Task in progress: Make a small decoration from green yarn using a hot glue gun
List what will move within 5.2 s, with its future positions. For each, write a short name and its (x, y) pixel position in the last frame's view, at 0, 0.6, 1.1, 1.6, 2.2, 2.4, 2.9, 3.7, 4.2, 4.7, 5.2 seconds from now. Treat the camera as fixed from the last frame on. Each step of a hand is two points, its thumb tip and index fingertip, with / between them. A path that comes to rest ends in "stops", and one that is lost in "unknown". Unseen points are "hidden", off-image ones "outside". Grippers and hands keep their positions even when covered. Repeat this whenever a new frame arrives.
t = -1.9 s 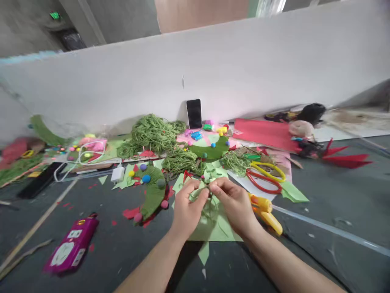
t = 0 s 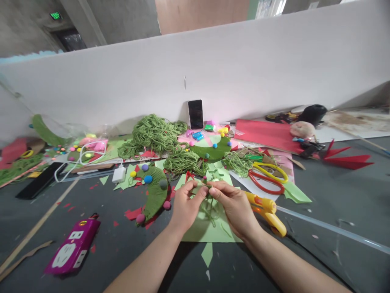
yellow hot glue gun: (266, 209) (266, 209) (266, 209) (266, 209) (266, 209) (266, 209) (266, 209) (266, 209) (266, 209) (264, 203) (271, 229)
left hand: (207, 187)/(206, 191) (205, 186)/(205, 190) (210, 189)/(210, 185) (209, 191)/(211, 182) (213, 192)/(213, 187) (211, 191)/(210, 188) (207, 187)/(206, 185) (209, 189)/(208, 188) (204, 185)/(203, 190) (208, 190)/(210, 191) (213, 194)/(213, 193)
right hand: (209, 189)/(209, 185) (213, 186)/(211, 186) (211, 188)/(210, 188) (212, 190)/(208, 186) (216, 192)/(210, 179) (216, 192)/(212, 182) (216, 190)/(211, 188) (210, 192)/(211, 196) (256, 239)/(272, 254) (257, 213)/(256, 210) (249, 236)/(247, 229)

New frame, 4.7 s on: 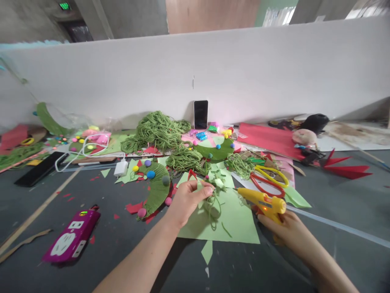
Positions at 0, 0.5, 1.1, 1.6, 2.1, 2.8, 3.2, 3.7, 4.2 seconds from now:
yellow hot glue gun: (266, 203) (275, 228) (270, 229) (270, 229) (271, 231) (290, 214) (265, 198) (266, 202) (271, 199)
left hand: (213, 188)/(213, 189) (218, 191)/(217, 191) (219, 193)/(219, 192) (218, 191)/(217, 188) (219, 194)/(219, 189) (206, 180)/(205, 176) (210, 183)/(209, 179) (207, 182)/(207, 178) (211, 184)/(210, 179)
right hand: (258, 214)/(257, 211) (252, 234)/(248, 229) (249, 236)/(249, 227) (248, 235)/(246, 228) (248, 237)/(247, 228) (272, 220)/(272, 220) (256, 201)/(259, 209) (260, 212)/(265, 212) (240, 215)/(235, 205)

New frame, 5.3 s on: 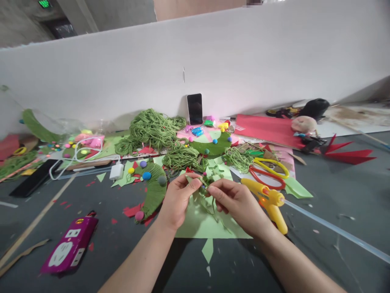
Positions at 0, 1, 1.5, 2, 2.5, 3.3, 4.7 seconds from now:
small green yarn piece with loose strand: (204, 186) (207, 198) (209, 202) (210, 203) (211, 202) (211, 197) (205, 188)
left hand: (201, 180)/(199, 178) (215, 200)/(210, 200) (218, 209)/(213, 206) (221, 212)/(214, 202) (220, 206)/(209, 194) (215, 197)/(213, 202) (206, 183)/(205, 182)
right hand: (208, 188)/(208, 196) (213, 195)/(214, 199) (214, 197)/(213, 202) (214, 197)/(212, 204) (215, 195)/(214, 204) (217, 192)/(209, 193) (214, 190)/(206, 184)

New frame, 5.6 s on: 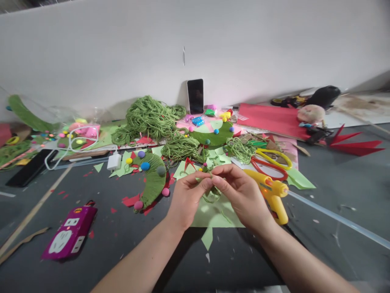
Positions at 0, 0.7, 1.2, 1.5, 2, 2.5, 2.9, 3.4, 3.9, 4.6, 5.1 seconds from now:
small green yarn piece with loose strand: (209, 181) (207, 179) (206, 177) (203, 177) (203, 177) (203, 182) (206, 186) (206, 186) (194, 177) (203, 190) (183, 176)
left hand: (214, 179)/(214, 179) (208, 174)/(210, 179) (206, 170)/(207, 171) (205, 170)/(205, 172) (206, 173)/(204, 171) (207, 174)/(208, 179) (212, 182)/(209, 189) (211, 178)/(209, 186) (195, 167)/(193, 174) (207, 186)/(203, 194) (185, 168)/(184, 178)
right hand: (214, 177)/(215, 174) (221, 187)/(217, 170) (220, 177)/(211, 171) (215, 182)/(203, 171) (215, 183)/(203, 173) (227, 174)/(219, 167) (218, 176)/(205, 168) (216, 180)/(213, 183) (247, 160)/(246, 179) (210, 187)/(205, 182) (241, 160)/(239, 177)

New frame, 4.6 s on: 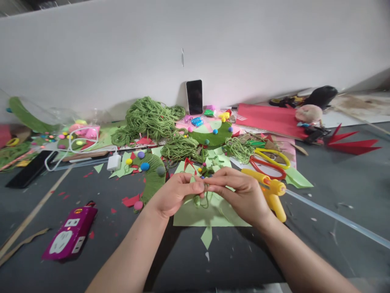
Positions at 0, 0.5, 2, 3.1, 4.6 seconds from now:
small green yarn piece with loose strand: (202, 190) (182, 176) (159, 167) (177, 168) (195, 174)
small green yarn star with beads: (207, 171) (207, 171) (206, 167) (223, 157) (207, 167)
left hand: (206, 185)/(202, 193) (184, 168)/(183, 178) (150, 152)/(152, 155) (172, 158)/(175, 166) (197, 165)/(198, 173)
right hand: (209, 186)/(204, 181) (239, 159)/(237, 176) (210, 173)/(209, 175) (228, 164)/(227, 164) (206, 171)/(207, 177)

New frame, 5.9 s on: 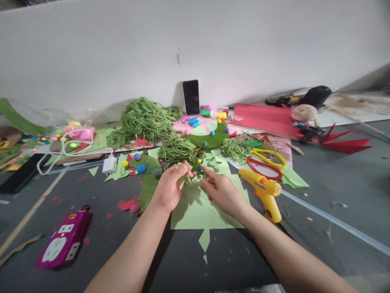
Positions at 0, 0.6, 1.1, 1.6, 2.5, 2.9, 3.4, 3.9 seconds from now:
small green yarn piece with loose strand: (186, 177) (198, 196) (206, 210) (198, 192) (192, 178) stops
left hand: (189, 165)/(189, 176) (208, 195)/(204, 199) (215, 213)/(213, 214) (207, 190)/(204, 193) (196, 170)/(196, 178) (195, 170)/(195, 172) (194, 170)/(194, 177) (194, 171)/(196, 180)
right hand: (200, 181)/(198, 172) (206, 188)/(204, 190) (206, 171)/(205, 171) (206, 170)/(208, 178) (206, 169)/(207, 176) (204, 177)/(204, 171) (206, 176)/(204, 173) (210, 173)/(211, 169)

